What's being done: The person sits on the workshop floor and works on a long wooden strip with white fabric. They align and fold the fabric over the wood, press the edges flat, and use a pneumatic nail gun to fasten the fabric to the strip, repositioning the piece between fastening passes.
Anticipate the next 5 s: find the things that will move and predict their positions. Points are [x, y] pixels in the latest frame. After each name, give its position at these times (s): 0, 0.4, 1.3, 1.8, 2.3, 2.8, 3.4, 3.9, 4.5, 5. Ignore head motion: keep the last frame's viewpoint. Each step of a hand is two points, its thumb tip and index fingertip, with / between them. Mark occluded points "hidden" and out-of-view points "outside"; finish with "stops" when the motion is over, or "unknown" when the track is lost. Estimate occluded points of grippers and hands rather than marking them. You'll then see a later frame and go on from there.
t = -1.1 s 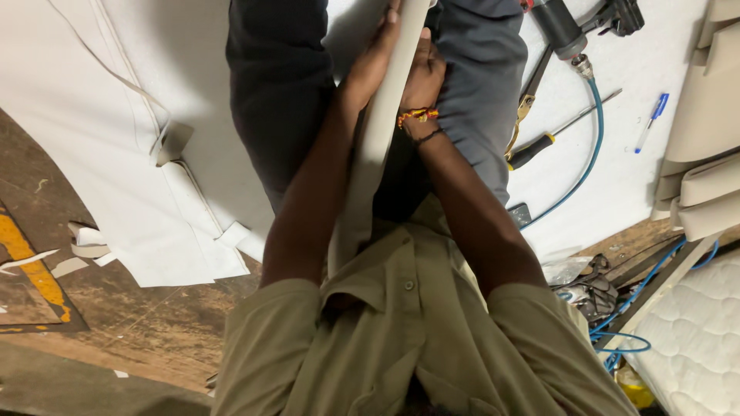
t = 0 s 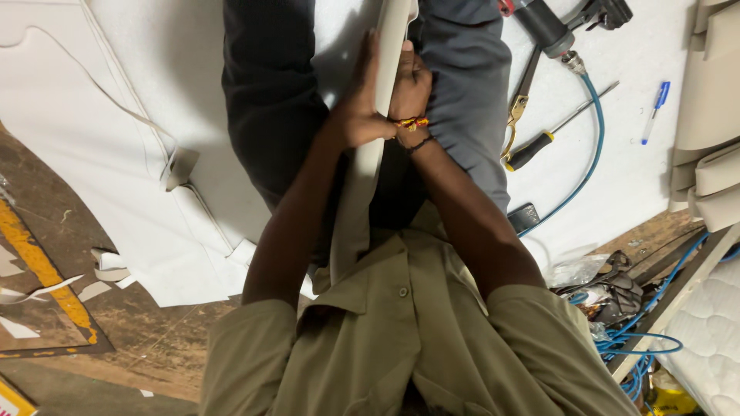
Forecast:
long wooden strip wrapped in white fabric: [375, 125] [372, 127] [362, 139] [367, 126] [366, 131] [368, 132] [367, 129] [375, 99] [374, 130] [374, 135]
grey and red pneumatic nail gun: [553, 18] [553, 18] [570, 8] outside [444, 33] [446, 39] [445, 47] outside outside outside
left hand: [399, 126]/[377, 28] [397, 121]/[392, 18] [380, 111]/[379, 34] [386, 115]/[386, 32] [387, 118]/[386, 31] [389, 114]/[390, 37] [390, 112]/[390, 44] [394, 113]/[358, 54] [385, 130]/[350, 56] [392, 134]/[358, 52]
right hand: [411, 38]/[382, 50] [409, 32]/[381, 48] outside outside [448, 41]/[457, 45] [446, 52]/[453, 54] [453, 50]/[461, 55] outside [392, 39]/[383, 77] [397, 43]/[373, 65]

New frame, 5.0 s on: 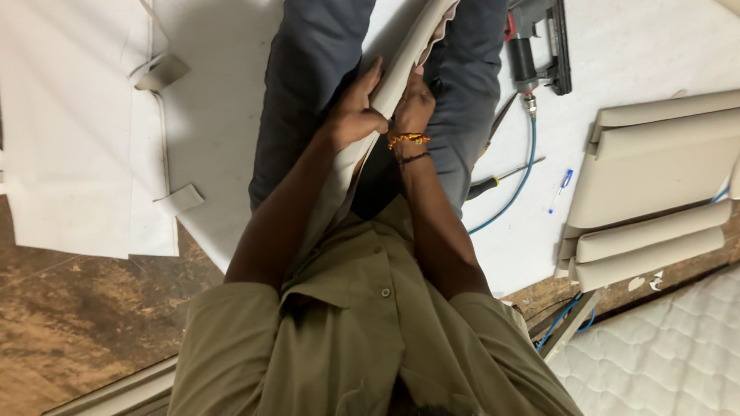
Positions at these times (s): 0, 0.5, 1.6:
grey and red pneumatic nail gun: [534, 37] [534, 37] [584, 65]
left hand: [389, 125]/[384, 48] [378, 131]/[398, 76] [377, 137]/[400, 83]
right hand: [424, 49]/[395, 61] [411, 55]/[390, 74] [574, 88]/[576, 77]

